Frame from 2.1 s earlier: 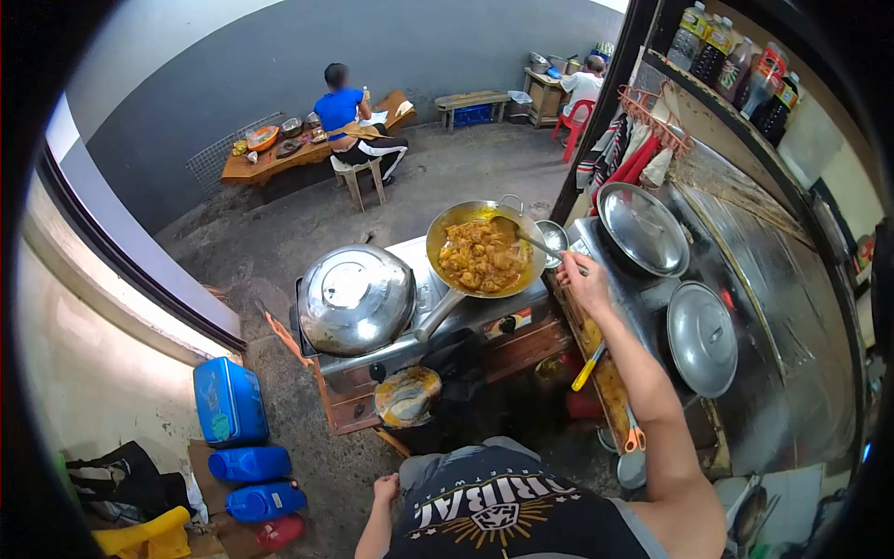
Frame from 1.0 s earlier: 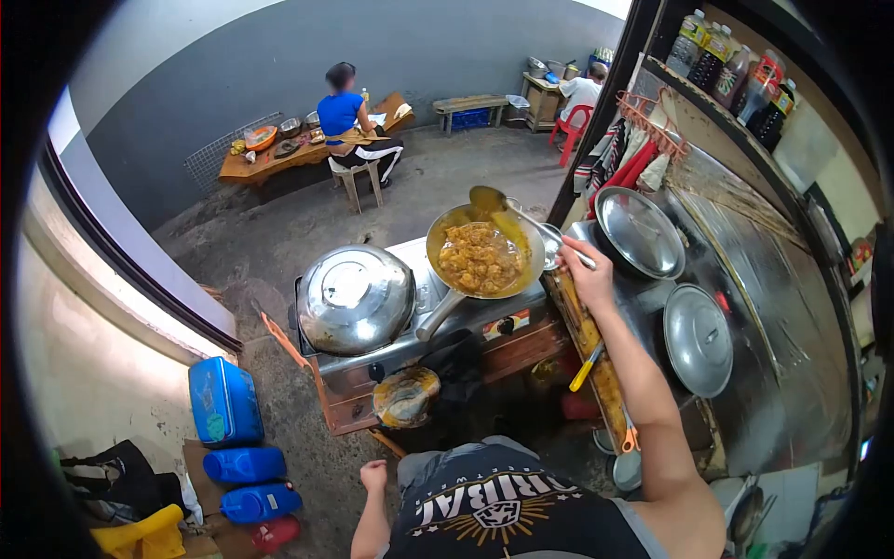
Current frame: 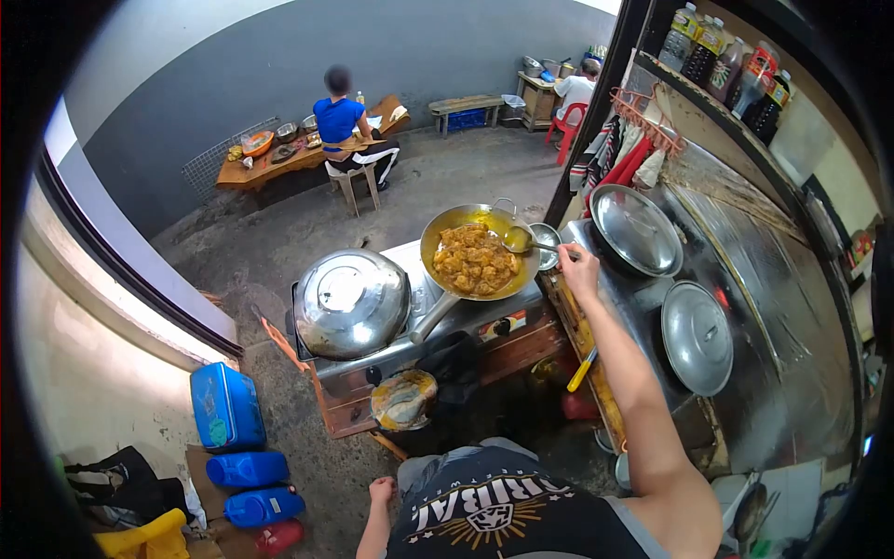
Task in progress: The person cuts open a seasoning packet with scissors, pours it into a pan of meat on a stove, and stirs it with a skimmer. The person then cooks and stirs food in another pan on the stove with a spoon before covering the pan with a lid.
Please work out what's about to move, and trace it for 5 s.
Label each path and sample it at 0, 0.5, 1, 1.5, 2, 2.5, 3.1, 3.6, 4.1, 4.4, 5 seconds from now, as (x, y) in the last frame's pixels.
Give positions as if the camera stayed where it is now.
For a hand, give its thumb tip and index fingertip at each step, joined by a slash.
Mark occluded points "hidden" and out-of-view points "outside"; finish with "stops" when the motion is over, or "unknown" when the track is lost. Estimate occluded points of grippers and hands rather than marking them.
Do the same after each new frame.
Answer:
long-handled metal wok spoon: (538, 246) (540, 245) (538, 245) (567, 253) (633, 297) (717, 368) (737, 447) (744, 460) (755, 480) (744, 411) (740, 436)
left hand: (392, 478)/(394, 477) (394, 482)/(396, 481) (392, 471)/(393, 471) (415, 476)/(418, 475) (430, 492)/(432, 492) (442, 508)/(443, 508) (442, 515)/(444, 515) (441, 511)/(443, 511) (440, 507)/(442, 507) (455, 482)/(458, 483) (499, 337)/(513, 345)
right hand: (560, 247)/(560, 248) (565, 251)/(567, 251) (556, 251)/(558, 250) (596, 258)/(593, 259) (689, 297)/(681, 302) (840, 302)/(827, 307) unknown

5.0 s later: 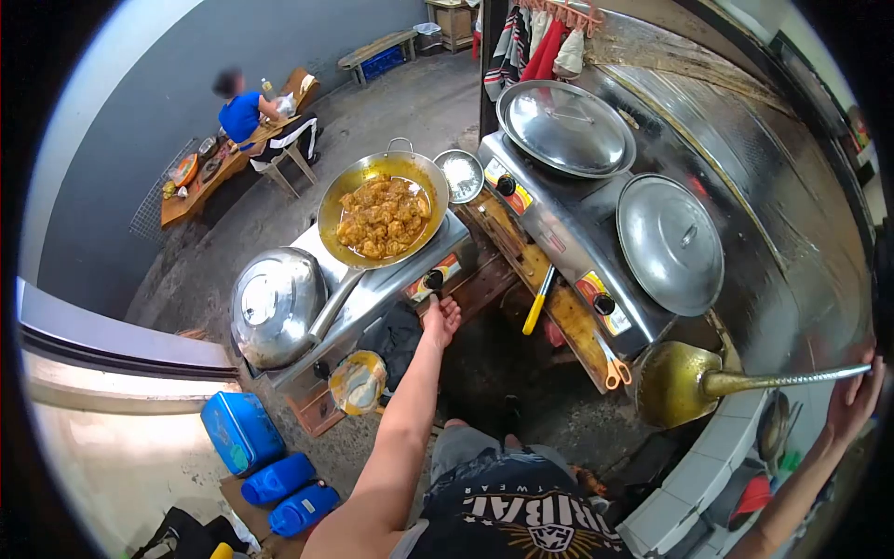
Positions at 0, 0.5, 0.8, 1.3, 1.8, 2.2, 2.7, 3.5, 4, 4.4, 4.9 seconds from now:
long-handled metal wok spoon: (740, 382) (742, 394) (737, 384) (744, 378) (721, 456) (682, 508) (545, 412) (406, 171) (405, 206) (410, 259) (345, 246)
left hand: (433, 293)/(450, 297) (430, 282)/(441, 284) (429, 278)/(439, 285) (451, 378)/(451, 392) (415, 494)/(417, 495) (402, 471)/(403, 469) (376, 465)/(379, 465) (343, 415)/(340, 409) (320, 329)/(311, 324) stops

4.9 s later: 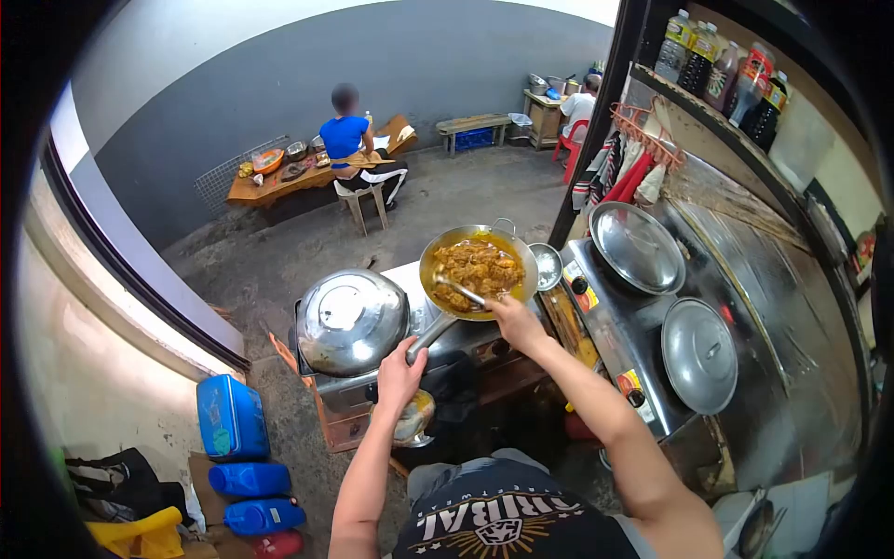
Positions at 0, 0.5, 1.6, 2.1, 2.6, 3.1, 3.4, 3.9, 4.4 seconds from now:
long-handled metal wok spoon: (464, 291) (520, 263) (508, 296) (509, 280) (507, 276) (532, 302) (507, 300) (494, 298) (522, 246)
right hand: (497, 314)/(490, 304) (541, 286)/(542, 284) (542, 320)/(540, 313) (554, 307)/(549, 298) (538, 290)/(535, 291) (579, 325)/(572, 316) (541, 326)/(538, 320) (542, 319)/(535, 311) (544, 268)/(542, 266)

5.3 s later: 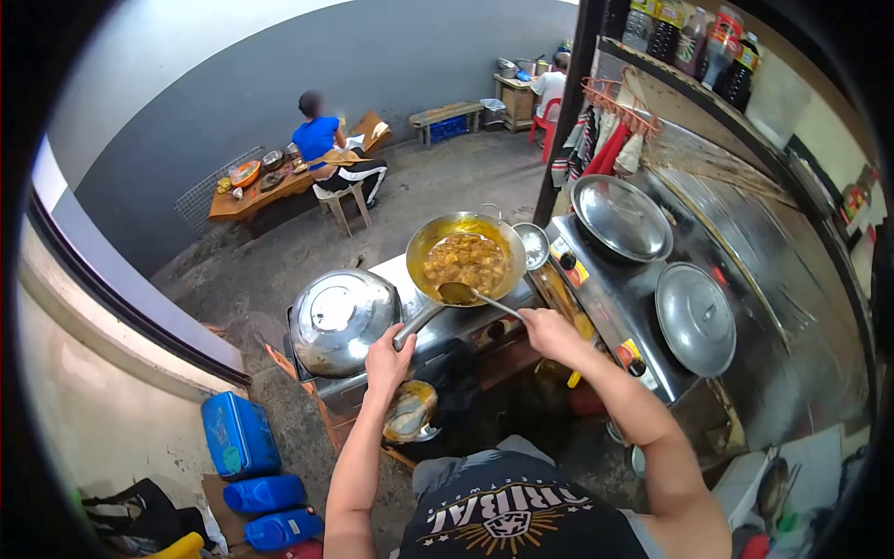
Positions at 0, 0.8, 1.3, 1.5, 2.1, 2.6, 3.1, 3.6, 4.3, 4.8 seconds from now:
long-handled metal wok spoon: (479, 298) (569, 327) (599, 380) (610, 394) (610, 396) (640, 426) (647, 453) (646, 438) (622, 411) (591, 356)
yellow-stained round pot holder: (411, 411) (411, 411) (411, 411) (413, 407) (450, 406) (692, 301) (721, 322) (717, 314) (708, 312) (708, 312)
left hand: (413, 337)/(400, 327) (430, 437)/(431, 446) (490, 416)/(488, 412) (439, 416)/(429, 407) (445, 419)/(440, 418) (680, 305)/(671, 300) (726, 327)/(715, 299) (718, 321)/(709, 303) (720, 368)/(718, 357) (461, 449)/(458, 451)
right hand: (525, 319)/(522, 313) (607, 371)/(600, 381) (624, 431)/(621, 433) (630, 447)/(626, 448) (631, 446)/(627, 448) (649, 475)/(643, 477) (641, 508)/(636, 511) (650, 494)/(646, 496) (637, 452)/(631, 454) (614, 408)/(607, 411)

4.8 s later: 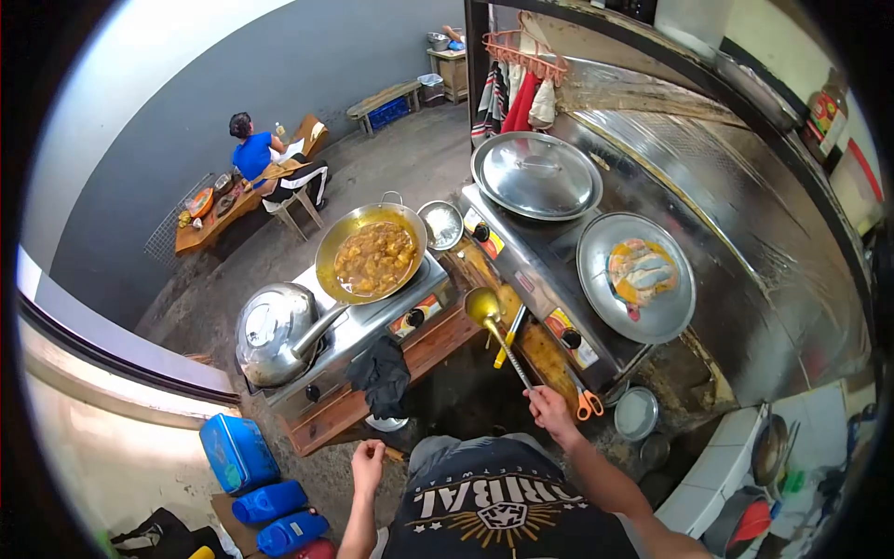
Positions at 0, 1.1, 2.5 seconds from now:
long-handled metal wok spoon: (499, 337) (370, 389) (374, 392)
yellow-handled tongs: (510, 338) (509, 335) (540, 171)
large shiny steel lid: (536, 175) (536, 175) (527, 157)
left hand: (381, 443)/(381, 444) (352, 432)/(361, 438) (368, 441)/(377, 444)
right hand: (532, 392)/(526, 395) (502, 339)/(500, 342) (545, 167)/(541, 185)

